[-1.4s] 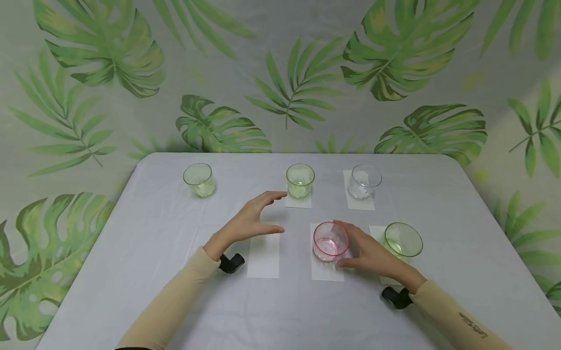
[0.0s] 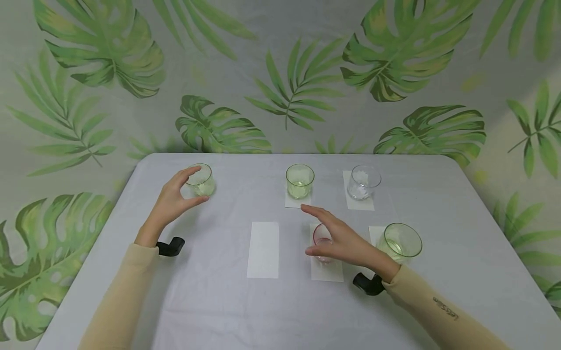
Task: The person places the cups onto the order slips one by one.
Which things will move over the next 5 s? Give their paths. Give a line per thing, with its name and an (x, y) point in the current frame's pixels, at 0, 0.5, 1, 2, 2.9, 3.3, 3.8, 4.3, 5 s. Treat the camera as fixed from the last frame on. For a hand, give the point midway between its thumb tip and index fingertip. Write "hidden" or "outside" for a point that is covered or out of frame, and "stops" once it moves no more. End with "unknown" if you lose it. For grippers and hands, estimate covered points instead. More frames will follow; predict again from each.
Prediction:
green transparent cup: (201, 180) (201, 180) (201, 180) (200, 181) (201, 183) (204, 184) (210, 188) (221, 196) (234, 209)
left hand: (209, 183) (202, 178) (201, 177) (204, 175) (205, 178) (208, 180) (214, 183) (224, 191) (237, 205)
right hand: (307, 227) (288, 232) (276, 235) (269, 243) (273, 244) (274, 246) unknown

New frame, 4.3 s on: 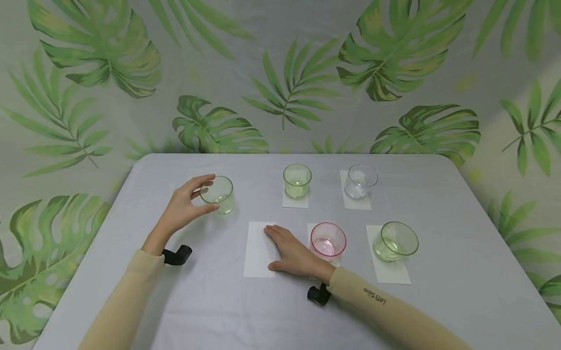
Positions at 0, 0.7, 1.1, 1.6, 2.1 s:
green transparent cup: (218, 195) (232, 209) (240, 217) (252, 229) (258, 238)
left hand: (221, 191) (234, 204) (243, 213) (255, 225) (261, 235)

